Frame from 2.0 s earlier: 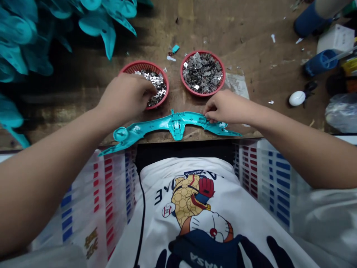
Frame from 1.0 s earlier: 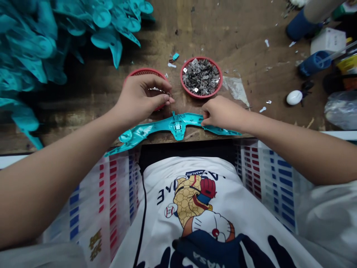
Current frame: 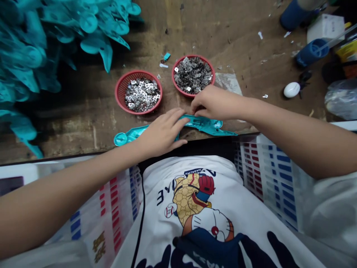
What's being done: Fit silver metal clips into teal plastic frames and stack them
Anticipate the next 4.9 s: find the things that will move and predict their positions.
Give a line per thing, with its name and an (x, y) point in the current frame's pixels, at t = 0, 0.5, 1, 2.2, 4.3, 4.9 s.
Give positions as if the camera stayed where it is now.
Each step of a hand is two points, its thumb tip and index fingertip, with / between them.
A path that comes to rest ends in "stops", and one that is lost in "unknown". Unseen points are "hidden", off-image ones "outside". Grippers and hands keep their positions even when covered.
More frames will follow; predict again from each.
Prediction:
thin metal tool: hidden hidden hidden (195, 112) (212, 75) hidden
left hand: (185, 140)/(191, 119) (180, 143)/(189, 124) (179, 141)/(188, 121) (174, 125)/(178, 118) (179, 126)/(189, 120) (179, 127)/(190, 125)
right hand: (196, 114)/(190, 119) (193, 116)/(194, 122) (207, 101)/(205, 104) (195, 114)/(196, 113) (199, 97)/(198, 100) (194, 123)/(193, 122)

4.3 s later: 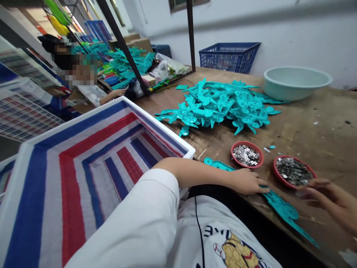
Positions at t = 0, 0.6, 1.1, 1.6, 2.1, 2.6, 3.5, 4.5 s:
teal plastic frame: (267, 194) (267, 197) (268, 192) (271, 196) (264, 192) (264, 188) (262, 181) outside
thin metal tool: (326, 183) hidden hidden (295, 185) hidden hidden hidden hidden
left hand: (257, 189)/(267, 192) (257, 190)/(265, 197) (256, 193)/(265, 193) (258, 192)/(270, 193) (254, 190)/(267, 194) (260, 195)/(267, 193) (257, 132)/(260, 130) (202, 10)/(199, 34)
right hand: (300, 187)/(296, 188) (274, 199)/(271, 197) (275, 197)/(273, 200) (287, 189)/(282, 187) (295, 199)/(287, 192) (285, 210)/(285, 201) (316, 214)/(302, 194) (318, 177)/(327, 164)

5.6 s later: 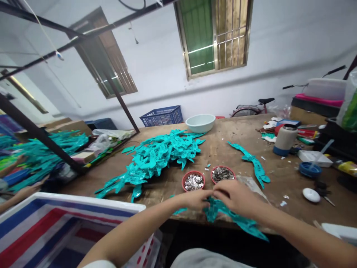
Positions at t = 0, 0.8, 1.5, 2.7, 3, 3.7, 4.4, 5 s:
teal plastic frame: (213, 208) (220, 211) (215, 209) (206, 207) (205, 208) (205, 207) (208, 201) (208, 201)
left hand: (208, 208)/(216, 200) (217, 220)/(218, 224) (216, 220)/(225, 212) (209, 196)/(211, 196) (196, 188)/(195, 189) (198, 181)/(201, 181) (218, 189)/(212, 187) (217, 189)/(214, 189)
right hand: (216, 194)/(213, 197) (229, 180)/(233, 183) (226, 184)/(229, 189) (226, 202)/(224, 201) (222, 205)/(225, 206) (226, 206)/(226, 207) (211, 194)/(211, 190) (213, 194)/(214, 193)

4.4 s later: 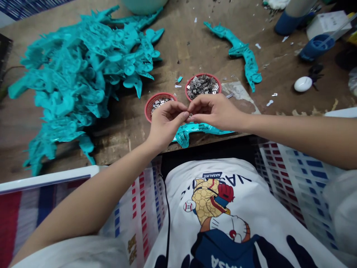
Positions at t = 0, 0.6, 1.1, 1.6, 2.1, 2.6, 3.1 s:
teal plastic frame: (183, 134) (183, 134) (193, 133) (194, 131) (194, 127) stops
left hand: (197, 113)/(187, 113) (195, 114)/(189, 113) (195, 138)/(196, 135) (193, 135)/(198, 133) (190, 131)/(195, 127) (191, 132)/(195, 123) (192, 131)/(197, 125)
right hand: (186, 123)/(186, 116) (190, 122)/(191, 120) (202, 125)/(203, 130) (205, 117)/(206, 119) (220, 100)/(222, 103) (207, 125)/(209, 124) (210, 125)/(210, 126)

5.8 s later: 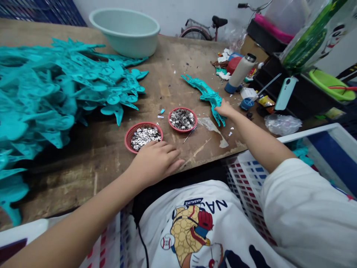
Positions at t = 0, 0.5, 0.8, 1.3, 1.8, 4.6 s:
teal plastic frame: hidden hidden (214, 83) (211, 88) (210, 87) (211, 94)
left hand: (181, 160)/(176, 159) (179, 160)/(174, 161) (179, 158)/(174, 157) (178, 154)/(173, 156) (178, 153)/(171, 155) (174, 155)/(171, 156)

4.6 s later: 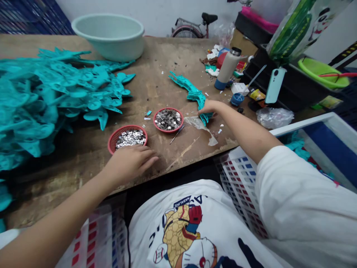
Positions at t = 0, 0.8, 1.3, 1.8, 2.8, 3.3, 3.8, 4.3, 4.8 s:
teal plastic frame: (193, 96) (214, 87) (210, 87) stops
teal plastic frame: (195, 92) (217, 85) (213, 84) stops
teal plastic frame: hidden hidden hidden hidden hidden (53, 23) (164, 156) (164, 154) (162, 157)
left hand: (157, 157)/(157, 158) (154, 158)/(154, 157) (152, 159)/(154, 157) (154, 160)/(155, 159) (67, 94)/(75, 95) (114, 102)/(120, 100) (165, 175)/(179, 160) (162, 175)/(175, 163) (159, 176)/(172, 167)
right hand: (197, 117)/(203, 105) (211, 108)/(227, 91) (212, 103)/(223, 91) (208, 103)/(225, 90) (201, 95)/(202, 91) (176, 90)/(173, 98) unknown

